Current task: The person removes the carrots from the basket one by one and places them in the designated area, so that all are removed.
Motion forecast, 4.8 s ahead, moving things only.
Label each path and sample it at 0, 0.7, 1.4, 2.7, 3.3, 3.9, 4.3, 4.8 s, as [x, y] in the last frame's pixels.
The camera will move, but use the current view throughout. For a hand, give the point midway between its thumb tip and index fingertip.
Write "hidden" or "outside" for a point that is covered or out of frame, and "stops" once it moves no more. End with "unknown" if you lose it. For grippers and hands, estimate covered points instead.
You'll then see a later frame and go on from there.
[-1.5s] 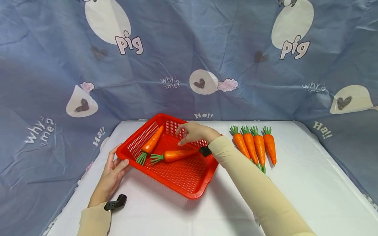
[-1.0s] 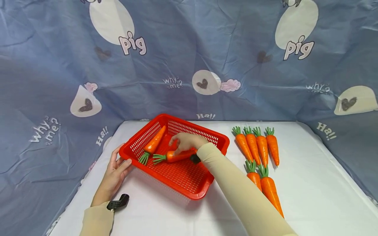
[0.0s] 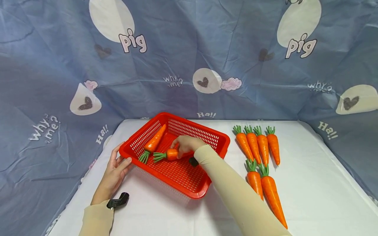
orange carrot with green top: [177, 154] [176, 154] [177, 146] [195, 143] [201, 145] [212, 144] [216, 146] [223, 149]
right hand: [171, 154] [171, 154] [172, 146] [187, 141] [193, 143] [204, 141] [208, 142] [215, 146]

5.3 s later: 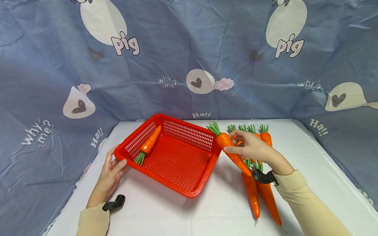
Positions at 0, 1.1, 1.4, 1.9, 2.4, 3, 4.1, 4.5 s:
orange carrot with green top: [230, 149] [248, 155] [254, 159] [266, 166] [273, 175] [278, 183] [279, 194] [277, 194]
right hand: [223, 145] [242, 150] [248, 153] [260, 160] [267, 168] [272, 176] [272, 187] [270, 187]

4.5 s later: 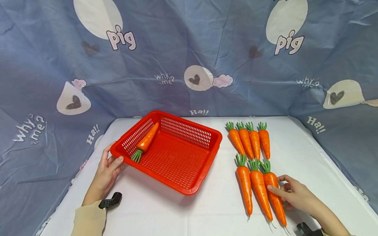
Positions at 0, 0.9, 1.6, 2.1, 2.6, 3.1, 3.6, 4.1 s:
right hand: [267, 184] [268, 183] [267, 181] [270, 179] [271, 169] [257, 152] [229, 139] [205, 129]

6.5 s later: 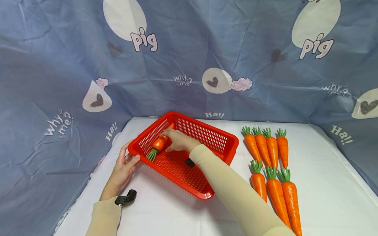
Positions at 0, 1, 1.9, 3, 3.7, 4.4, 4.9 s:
orange carrot with green top: [161, 141] [167, 145] [169, 149] [172, 146] [174, 141] [183, 136] [194, 130]
right hand: [159, 144] [162, 147] [165, 148] [168, 147] [169, 145] [177, 139] [188, 131]

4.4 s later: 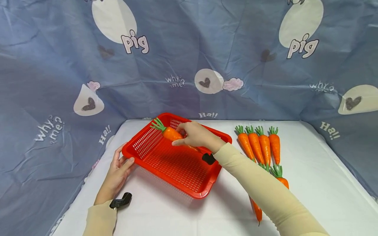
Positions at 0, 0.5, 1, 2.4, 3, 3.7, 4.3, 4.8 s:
orange carrot with green top: [177, 137] [188, 130] [195, 130] [222, 136] [234, 141] [249, 147] [265, 154] [278, 163]
right hand: [171, 140] [181, 132] [189, 132] [215, 136] [228, 141] [243, 146] [259, 153] [271, 160]

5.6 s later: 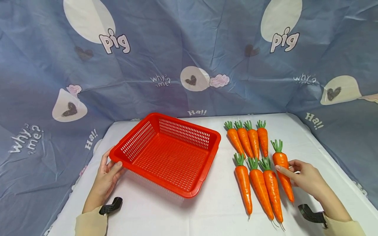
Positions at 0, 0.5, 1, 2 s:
orange carrot with green top: [283, 170] [287, 180] stops
right hand: [277, 167] [281, 176] [277, 180] [278, 174]

